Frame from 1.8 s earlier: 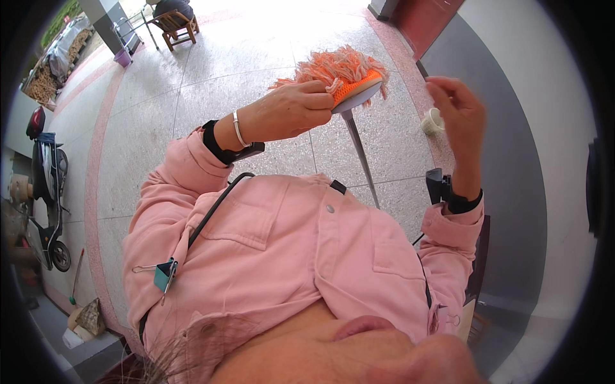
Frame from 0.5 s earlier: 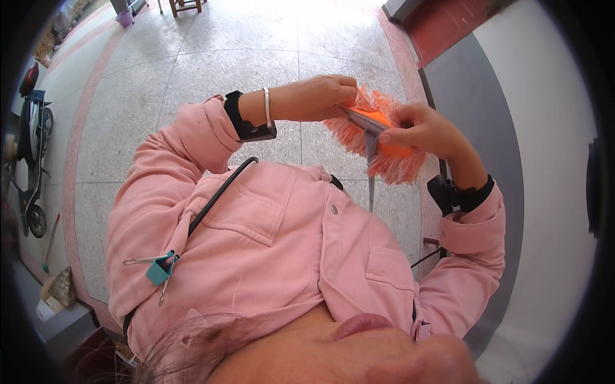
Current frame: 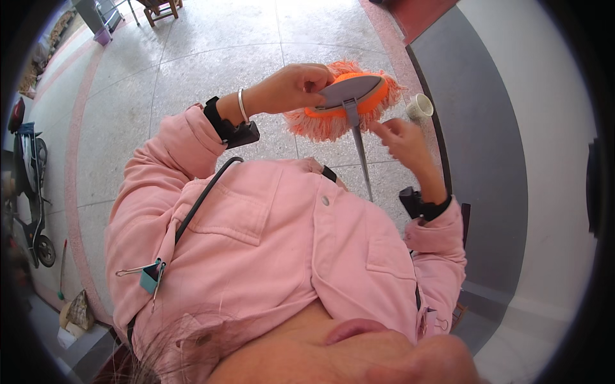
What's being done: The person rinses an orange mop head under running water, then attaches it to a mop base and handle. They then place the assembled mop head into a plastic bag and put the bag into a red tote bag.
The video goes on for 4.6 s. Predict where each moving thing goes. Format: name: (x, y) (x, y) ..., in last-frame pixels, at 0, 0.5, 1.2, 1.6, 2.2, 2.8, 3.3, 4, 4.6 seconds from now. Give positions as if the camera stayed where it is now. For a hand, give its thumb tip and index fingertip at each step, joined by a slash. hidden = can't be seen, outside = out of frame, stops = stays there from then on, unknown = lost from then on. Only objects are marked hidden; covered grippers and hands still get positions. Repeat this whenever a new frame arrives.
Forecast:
orange mop with grey handle: (348, 98) (355, 107) (350, 112) (348, 116) (355, 108) (354, 105) (355, 96) (342, 85) (346, 69)
left hand: (323, 102)/(309, 93) (329, 127)/(315, 114) (319, 146)/(318, 120) (318, 147)/(307, 123) (324, 116)/(328, 108) (323, 105)/(334, 104) (344, 105)/(335, 98) (336, 78)/(328, 70) (350, 51)/(342, 43)
right hand: (376, 120)/(381, 125) (365, 107)/(365, 95) (359, 110)/(361, 99) (353, 114)/(359, 98) (359, 108)/(369, 93) (355, 105)/(370, 86) (365, 93)/(394, 73) (361, 98)/(364, 93) (350, 104)/(345, 110)

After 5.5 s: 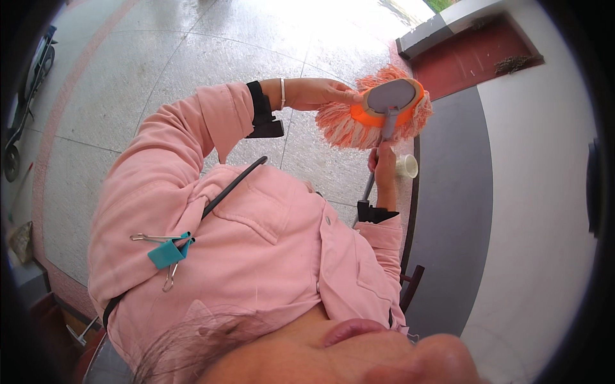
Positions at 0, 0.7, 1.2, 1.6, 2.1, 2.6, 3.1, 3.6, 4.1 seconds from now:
orange mop with grey handle: (384, 104) (372, 116) (379, 108) (377, 99) (354, 98) (366, 93) (373, 100) (368, 107) (379, 100)
left hand: (362, 95)/(360, 101) (371, 102)/(368, 100) (349, 129)/(363, 102) (371, 106)/(374, 88) (366, 106)/(372, 94) (368, 74)/(368, 67) (347, 77)/(358, 61) (360, 102)/(348, 99) (359, 100)/(355, 96)
right hand: (386, 142)/(374, 159) (371, 147)/(363, 153) (369, 139)/(363, 148) (369, 135)/(358, 142) (377, 101)/(392, 89) (377, 99)/(388, 85) (389, 109)/(399, 96) (383, 114)/(397, 97) (383, 113)/(393, 94)

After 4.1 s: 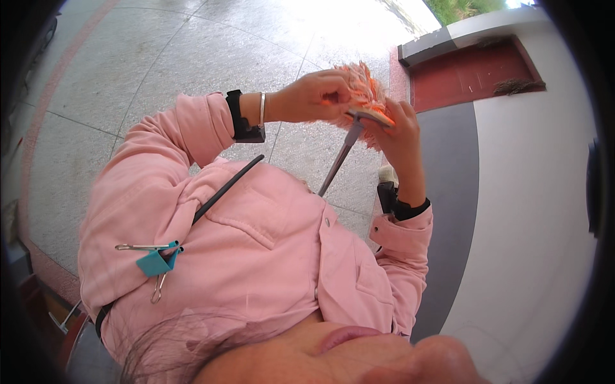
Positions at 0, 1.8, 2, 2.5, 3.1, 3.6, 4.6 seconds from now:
orange mop with grey handle: (363, 108) (381, 133) (387, 135) (382, 124) (382, 92) (388, 113) (382, 122)
left hand: (341, 106)/(337, 101) (370, 114)/(382, 103) (370, 121)/(383, 108) (380, 98)/(391, 91) (386, 59)/(391, 45) (373, 91)/(385, 75) (356, 121)/(368, 106)
right hand: (366, 121)/(380, 102) (406, 116)/(405, 96) (418, 117)/(408, 105) (407, 127)/(408, 109) (453, 128)/(460, 106) (387, 137)/(400, 125) (377, 149)/(393, 134)

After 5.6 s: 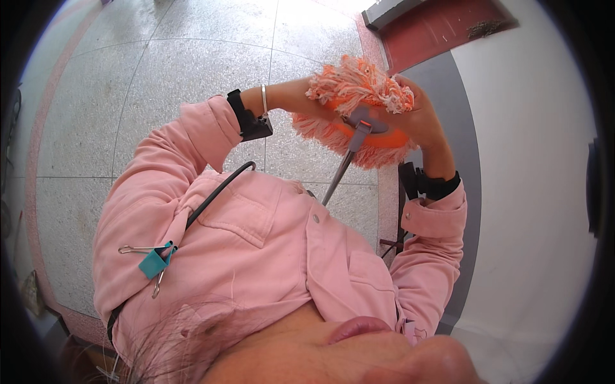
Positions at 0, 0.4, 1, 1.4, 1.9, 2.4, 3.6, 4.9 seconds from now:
orange mop with grey handle: (361, 115) (352, 114) (357, 109) (355, 127) (348, 99) (345, 90) (341, 136) (477, 226)
left hand: (338, 119)/(350, 99) (347, 80)/(356, 75) (363, 67)/(370, 60) (376, 118)/(375, 106) (355, 76)/(359, 74) (341, 27)/(338, 41) (345, 118)/(357, 105) (474, 267)/(456, 285)
right hand: (370, 109)/(374, 86) (384, 107)/(372, 93) (389, 107)/(388, 94) (382, 99)/(388, 93) (408, 115)/(416, 88) (351, 121)/(358, 114) (387, 171)/(406, 167) (367, 228)/(360, 232)

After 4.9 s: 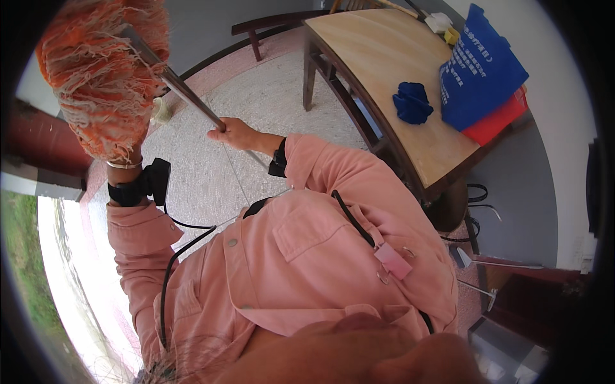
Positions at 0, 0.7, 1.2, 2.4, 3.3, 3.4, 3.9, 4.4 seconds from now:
orange mop with grey handle: (106, 77) (447, 45) (477, 146) (461, 159) stops
red tote bag: (500, 119) (500, 119) (500, 119) (511, 90) (495, 89) stops
blue tote bag with white lettering: (479, 72) (479, 72) (479, 72) (477, 47) (447, 62) stops
left hand: (119, 67)/(161, 53) (387, 32)/(387, 26) (461, 124)/(448, 118) (506, 68)/(513, 72) (464, 83)/(467, 84) (460, 81)/(467, 85) (459, 91)/(461, 92) (477, 87)/(485, 91)
right hand: (207, 136)/(218, 136) (368, 132)/(362, 123) (434, 144)/(433, 137) (499, 107)/(499, 103) (523, 94)/(539, 95) (531, 102)/(550, 109) (511, 114)/(510, 107) (482, 86)/(482, 88)

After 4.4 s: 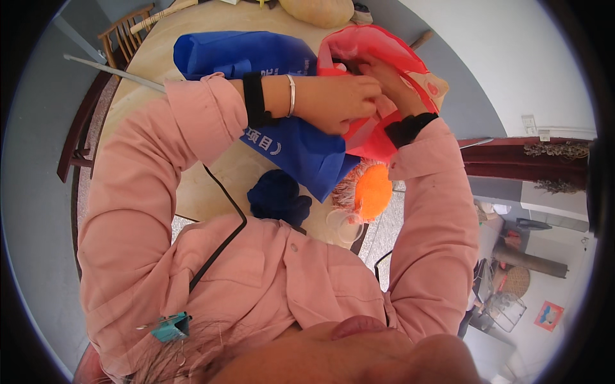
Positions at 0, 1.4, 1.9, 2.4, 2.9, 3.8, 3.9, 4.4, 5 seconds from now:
red tote bag: (382, 88) (376, 95) (400, 108) (401, 132) (401, 132) (401, 132) (401, 132) (367, 128) (369, 107)
clear plastic bag with purple contents: hidden (352, 54) (365, 48) outside (188, 118) (220, 175) stops
left hand: (356, 118)/(372, 114) (314, 81)/(315, 81) (356, 51)/(347, 32) outside (129, 100)/(152, 64) (173, 146)/(180, 139) (172, 136)/(180, 128) (295, 116)/(297, 107) (295, 141)/(294, 139)
right hand: (352, 61)/(350, 57) (363, 37)/(361, 46) outside unknown

